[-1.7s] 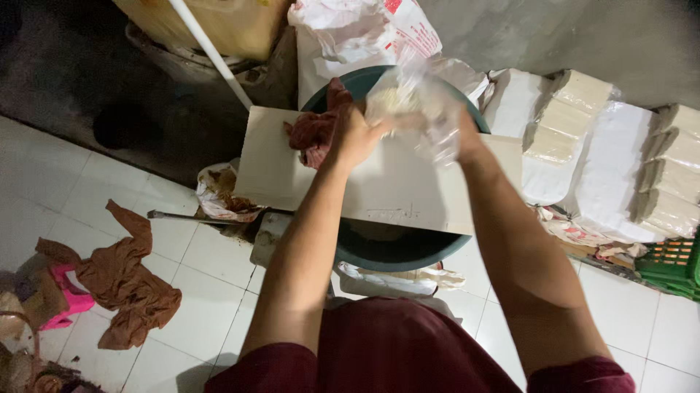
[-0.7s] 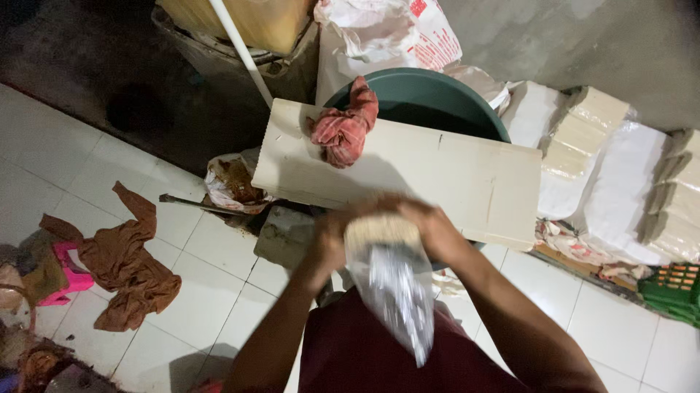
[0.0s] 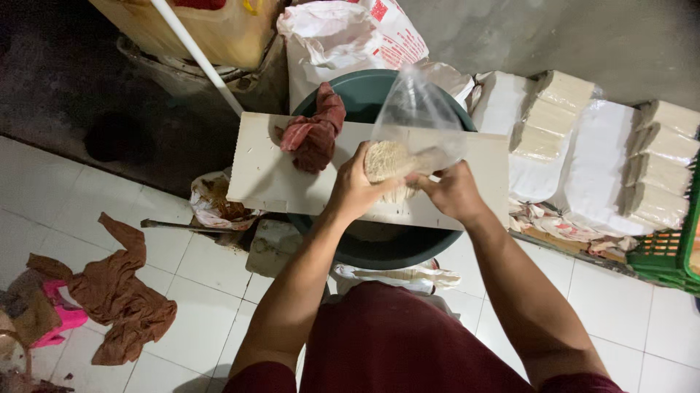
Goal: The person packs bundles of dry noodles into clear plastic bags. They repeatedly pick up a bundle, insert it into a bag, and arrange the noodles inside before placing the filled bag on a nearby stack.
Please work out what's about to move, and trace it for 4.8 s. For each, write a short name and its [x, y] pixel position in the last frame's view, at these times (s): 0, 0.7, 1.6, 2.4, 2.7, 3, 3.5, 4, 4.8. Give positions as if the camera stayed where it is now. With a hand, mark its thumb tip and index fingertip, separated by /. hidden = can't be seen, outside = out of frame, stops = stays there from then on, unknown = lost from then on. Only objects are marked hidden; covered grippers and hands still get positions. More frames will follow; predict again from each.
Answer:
clear plastic bag of dry noodles: [398, 162] [384, 158] [378, 163] [371, 169] [378, 162] stops
left hand: [399, 181]/[385, 149] [386, 175]/[372, 139] [374, 174]/[368, 155] [366, 178]/[362, 163] [376, 177]/[365, 149] [377, 172]/[367, 153] [381, 188]/[366, 150] [378, 174]/[371, 158] [380, 171]/[375, 149]
right hand: [407, 178]/[409, 163] [393, 168]/[398, 144] [376, 178]/[379, 156] [376, 183]/[378, 157] [385, 177]/[389, 154] [381, 172]/[384, 151] [385, 180]/[382, 151] [378, 176]/[384, 153] [384, 177]/[387, 157]

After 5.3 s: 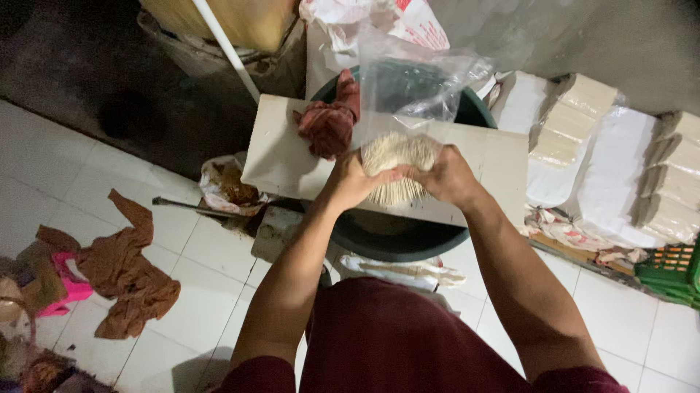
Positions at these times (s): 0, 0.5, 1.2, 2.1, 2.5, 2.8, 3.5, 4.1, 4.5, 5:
clear plastic bag of dry noodles: [398, 159] [428, 115] [409, 202] [411, 256] [415, 254] [415, 257] [413, 145] [393, 145] stops
left hand: [401, 178]/[396, 153] [427, 130]/[422, 107] [389, 193]/[395, 169] [396, 244]/[394, 260] [396, 256]/[413, 263] [407, 257]/[413, 239] [397, 158]/[392, 133] [391, 158]/[383, 141] [397, 155]/[389, 133] [397, 154]/[388, 136]
right hand: [397, 171]/[400, 145] [434, 129]/[434, 117] [409, 197]/[407, 187] [443, 234]/[437, 233] [446, 222]/[421, 220] [437, 234]/[412, 238] [413, 164]/[414, 140] [398, 164]/[399, 135] [395, 154]/[400, 133] [403, 162]/[409, 128]

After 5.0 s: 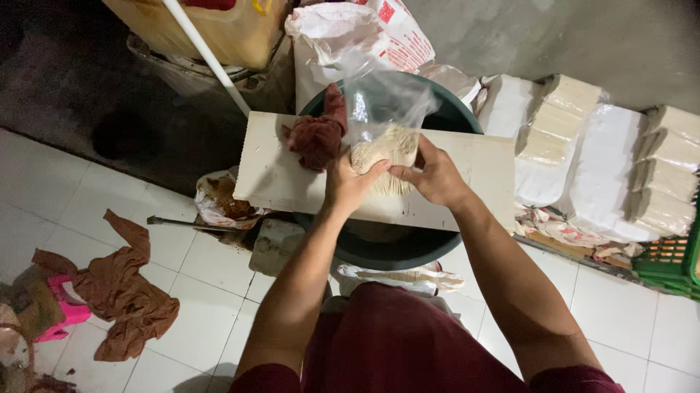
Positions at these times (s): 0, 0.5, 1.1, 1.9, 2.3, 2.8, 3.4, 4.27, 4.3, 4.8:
left hand: [388, 163]/[378, 145] [391, 163]/[379, 135] [389, 174]/[377, 146] [389, 161]/[380, 132] [394, 169]/[382, 143] [402, 175]/[388, 149] [394, 161]/[383, 141] [389, 170]/[380, 146] stops
right hand: [393, 171]/[398, 136] [392, 171]/[402, 157] [386, 167]/[388, 150] [391, 162]/[386, 145] [388, 170]/[390, 146] [398, 172]/[398, 157] [399, 164]/[401, 132] [391, 165]/[390, 149] [390, 165]/[391, 148] [393, 167]/[394, 159]

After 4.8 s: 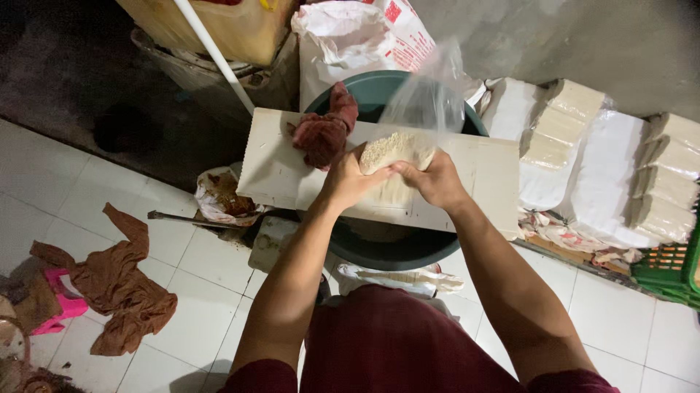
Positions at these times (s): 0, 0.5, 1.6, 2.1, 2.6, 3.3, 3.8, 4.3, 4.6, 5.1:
clear plastic bag of dry noodles: [397, 158] [394, 235] [401, 146] [392, 150] stops
left hand: [392, 171]/[387, 149] [390, 210]/[386, 211] [399, 161]/[393, 132] [391, 161]/[385, 138] [392, 173]/[385, 148] [389, 174]/[381, 150] [395, 172]/[382, 149] [397, 176]/[382, 143] [393, 167]/[385, 145] [394, 171]/[386, 153]
right hand: [396, 166]/[396, 157] [410, 213]/[430, 219] [407, 160]/[414, 130] [395, 162]/[401, 138] [389, 173]/[395, 153] [393, 170]/[398, 149] [389, 174]/[397, 154] [394, 172]/[398, 150] stops

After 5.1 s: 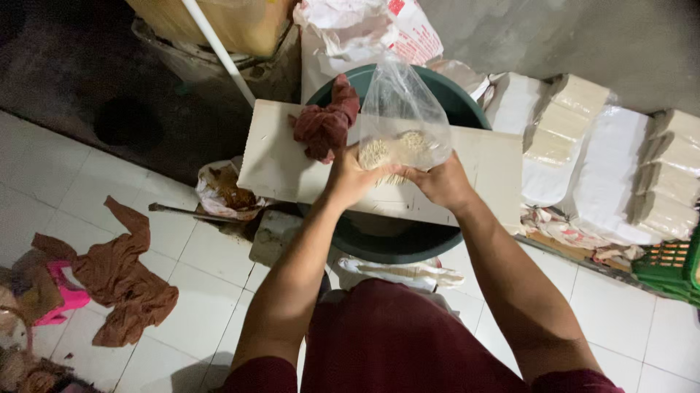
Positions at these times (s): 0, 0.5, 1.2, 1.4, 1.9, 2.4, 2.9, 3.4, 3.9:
left hand: [397, 166]/[388, 148] [398, 169]/[386, 144] [390, 166]/[381, 146] [389, 173]/[380, 153] [394, 181]/[377, 140] [387, 175]/[380, 152] [405, 172]/[393, 136] [395, 166]/[374, 125] [390, 166]/[384, 146]

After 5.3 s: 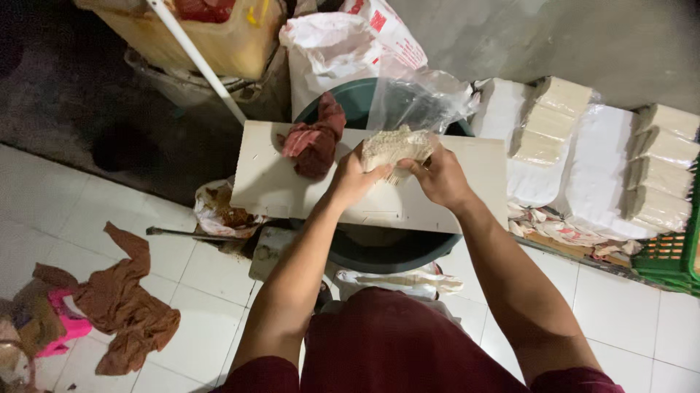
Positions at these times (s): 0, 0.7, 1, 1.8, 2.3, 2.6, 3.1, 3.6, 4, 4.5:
clear plastic bag of dry noodles: [396, 151] [380, 155] [377, 156] [378, 168] [378, 165] [376, 165] [383, 202] [400, 267] [404, 265] [404, 170]
left hand: [390, 167]/[383, 141] [374, 165]/[367, 144] [375, 168]/[369, 144] [377, 179]/[367, 152] [377, 176]/[368, 152] [372, 177]/[363, 152] [370, 186]/[374, 188] [376, 267]/[384, 272] [382, 269]/[387, 269] [388, 183]/[379, 166]
right hand: [403, 162]/[414, 137] [385, 166]/[392, 134] [384, 164]/[389, 134] [384, 177]/[391, 153] [382, 176]/[385, 149] [385, 177]/[386, 144] [401, 170]/[392, 165] [427, 242]/[410, 245] [408, 276]/[409, 262] [401, 183]/[399, 174]

